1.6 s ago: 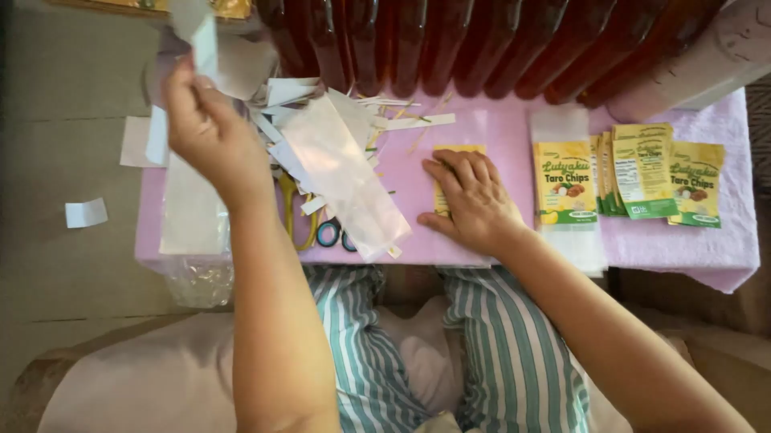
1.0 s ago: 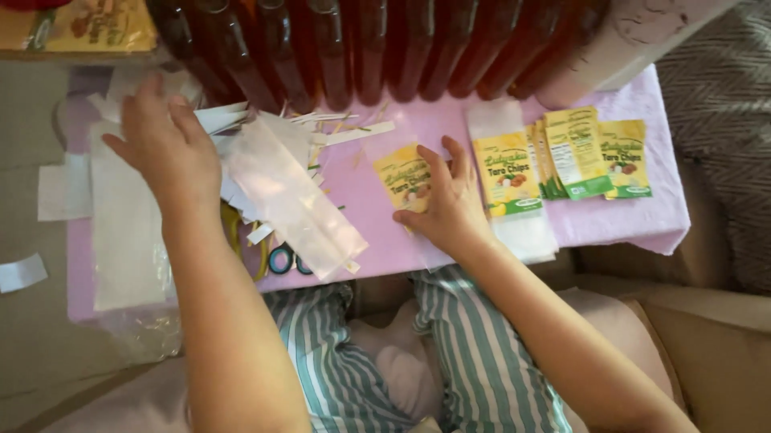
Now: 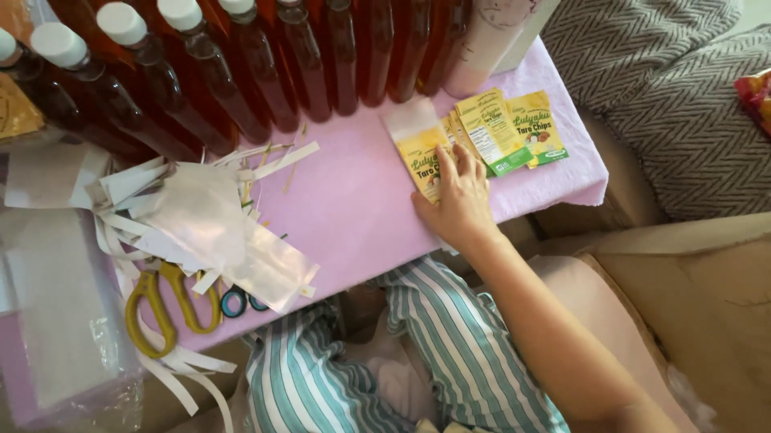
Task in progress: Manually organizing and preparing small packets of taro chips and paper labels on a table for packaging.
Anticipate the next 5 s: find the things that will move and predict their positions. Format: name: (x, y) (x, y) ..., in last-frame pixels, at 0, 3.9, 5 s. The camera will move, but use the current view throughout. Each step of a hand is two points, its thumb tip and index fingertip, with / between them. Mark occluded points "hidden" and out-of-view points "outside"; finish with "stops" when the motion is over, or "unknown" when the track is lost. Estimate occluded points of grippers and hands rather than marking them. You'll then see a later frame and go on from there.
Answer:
yellow taro chips label: (536, 129) (472, 114) (382, 184)
left hand: (228, 78)/(236, 63) (300, 111)/(289, 91) (337, 174)/(343, 169)
right hand: (412, 201)/(436, 144) (483, 112)/(488, 105) (353, 172)/(373, 156)

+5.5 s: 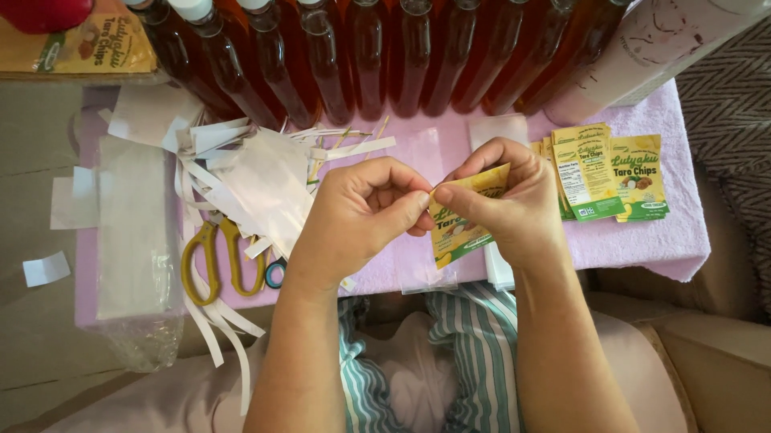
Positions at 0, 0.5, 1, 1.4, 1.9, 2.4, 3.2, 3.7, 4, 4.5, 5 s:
yellow taro chips label: (467, 216) (469, 209) (472, 201) (472, 201) (476, 208) (465, 199) (405, 141) (409, 130) (423, 126) (441, 130) (421, 194)
white label backing paper: hidden hidden hidden hidden hidden hidden hidden (417, 136) (404, 123) (427, 116) hidden
left hand: (426, 200)/(431, 195) (427, 196)/(430, 197) (417, 193)/(421, 200) (417, 192)/(421, 202) (422, 200)/(430, 211) (420, 196)/(423, 203) (420, 173)/(425, 180) (422, 146)/(418, 157) (391, 133)/(385, 135) (417, 158)/(420, 124) (407, 187)/(404, 187)
right hand: (432, 196)/(459, 182) (430, 194)/(462, 162) (432, 193)/(454, 164) (432, 193)/(452, 167) (436, 198)/(462, 163) (434, 193)/(475, 139) (434, 165)/(429, 150) (440, 158)/(436, 142) (457, 151)/(447, 131) (457, 150)/(445, 124) (415, 179)/(424, 191)

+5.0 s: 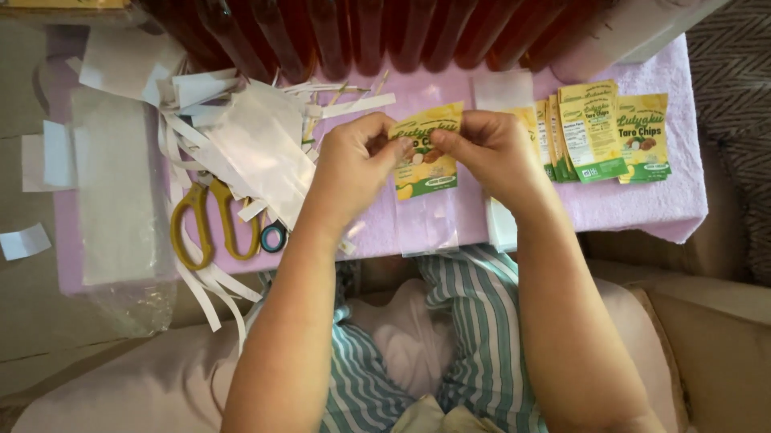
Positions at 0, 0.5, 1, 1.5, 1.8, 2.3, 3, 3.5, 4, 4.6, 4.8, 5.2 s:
yellow taro chips label: (425, 150) (422, 156) (421, 161) (420, 162) (418, 164) (418, 165) (415, 165) (416, 164) (420, 161) (416, 139) (425, 133) (419, 144)
white label backing paper: hidden hidden hidden hidden hidden hidden hidden hidden hidden (426, 160) (430, 157) (428, 181)
left hand: (410, 144)/(407, 143) (397, 158)/(393, 151) (397, 184)/(399, 162) (398, 185)/(398, 163) (397, 184)/(401, 153) (397, 183)/(400, 150) (396, 181)/(400, 151) (393, 178)/(404, 152) (388, 210)/(408, 201) (424, 174)/(425, 147) (423, 160)/(433, 151) (414, 194)/(415, 205)
right hand: (420, 133)/(430, 146) (432, 156)/(454, 129) (439, 171)/(443, 148) (439, 170)/(443, 147) (438, 169)/(437, 143) (437, 168)/(437, 143) (437, 167)/(432, 142) (428, 171)/(431, 124) (401, 135)/(390, 130) (397, 130)/(390, 130) (400, 131)/(393, 130) (404, 133)/(395, 128)

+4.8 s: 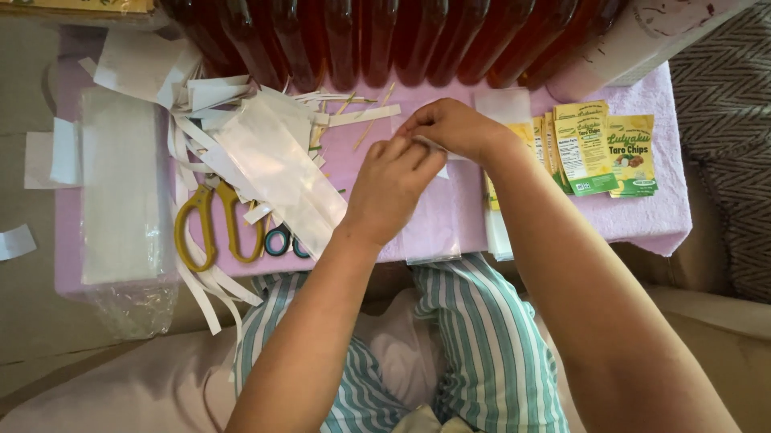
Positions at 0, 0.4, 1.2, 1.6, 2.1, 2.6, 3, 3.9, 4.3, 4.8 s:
yellow taro chips label: (428, 144) (422, 155) (422, 170) (421, 170) (505, 157) (509, 162) stops
clear plastic pouch: (429, 188) (429, 188) (422, 181) (423, 180) (508, 163) (510, 168) stops
white label backing paper: (436, 166) (433, 189) (61, 14) (137, 60) (142, 65) stops
yellow taro chips label: (631, 154) (631, 154) (631, 154) (631, 154) (631, 154) (631, 154) (631, 154) (625, 149) (646, 152) (654, 153)
clear plastic pouch: (282, 171) (282, 171) (282, 171) (282, 171) (300, 177) (301, 177) (279, 175) (270, 155) (272, 155) (291, 143)
left hand: (430, 168)/(440, 160) (419, 201)/(420, 212) (113, 79)/(113, 69) (152, 80)/(137, 49) (281, 172)/(245, 149) (299, 183)/(247, 146) (274, 180)/(218, 127) (228, 164)/(225, 177) (223, 167)/(216, 151) (286, 165)/(292, 170)
right hand: (407, 140)/(400, 139) (411, 142)/(401, 138) (381, 197)/(388, 149) (407, 208)/(445, 134) (514, 171)/(546, 113) (477, 195)/(520, 142) (485, 190)/(529, 140) (619, 154)/(653, 141) (646, 156)/(667, 152) (654, 158)/(650, 161)

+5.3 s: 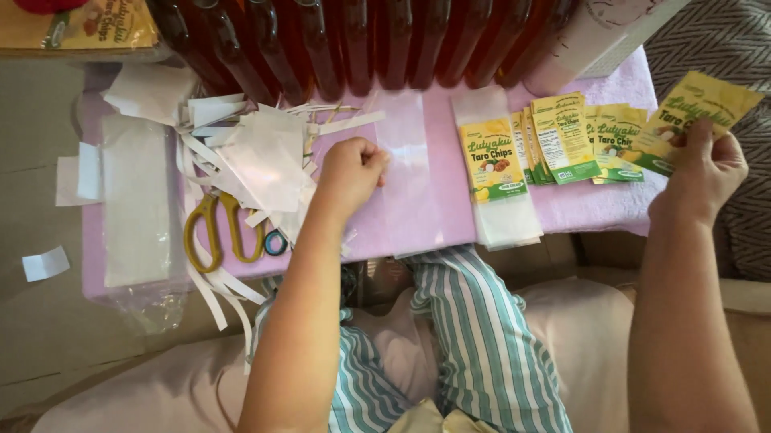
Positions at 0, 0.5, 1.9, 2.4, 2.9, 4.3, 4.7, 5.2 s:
yellow taro chips label: (692, 124) (524, 126) (436, 148) (434, 173) (428, 172) (431, 160) stops
left hand: (382, 155)/(385, 165) (384, 159)/(377, 165) (399, 128)/(400, 120) (398, 155)/(404, 152) (391, 162)/(395, 161) (392, 159)/(395, 160) (389, 152)/(392, 160) (383, 153)/(388, 162)
right hand: (702, 121)/(692, 143) (533, 117)/(534, 125) (439, 134)/(440, 129) (408, 159)/(424, 150) (404, 166)/(424, 153) (400, 163)/(424, 149) (401, 157)/(422, 147) (401, 153)/(417, 146)

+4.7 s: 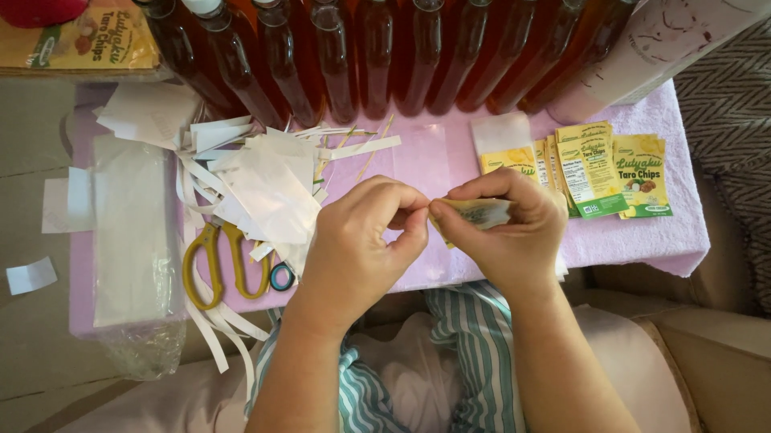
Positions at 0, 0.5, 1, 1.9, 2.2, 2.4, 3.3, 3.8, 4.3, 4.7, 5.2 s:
yellow taro chips label: (471, 214) (470, 215) (469, 219) (475, 226) (474, 226) (475, 227) (416, 150) (425, 144) (455, 132) (422, 153) (431, 186)
left hand: (421, 206)/(425, 216) (412, 204)/(419, 217) (418, 210)/(424, 222) (428, 229)/(433, 233) (427, 225)/(429, 231) (433, 223)/(434, 232) (409, 189)/(414, 194) (392, 159)/(394, 168) (429, 172)/(423, 134) (395, 165)/(406, 153) (414, 185)/(411, 186)
right hand: (429, 204)/(454, 195) (429, 200)/(449, 196) (428, 211)/(448, 194) (432, 229)/(447, 198) (429, 229)/(444, 196) (428, 231)/(445, 195) (444, 179)/(440, 175) (448, 168)/(438, 156) (473, 158)/(461, 141) (449, 170)/(461, 135) (436, 189)/(445, 152)

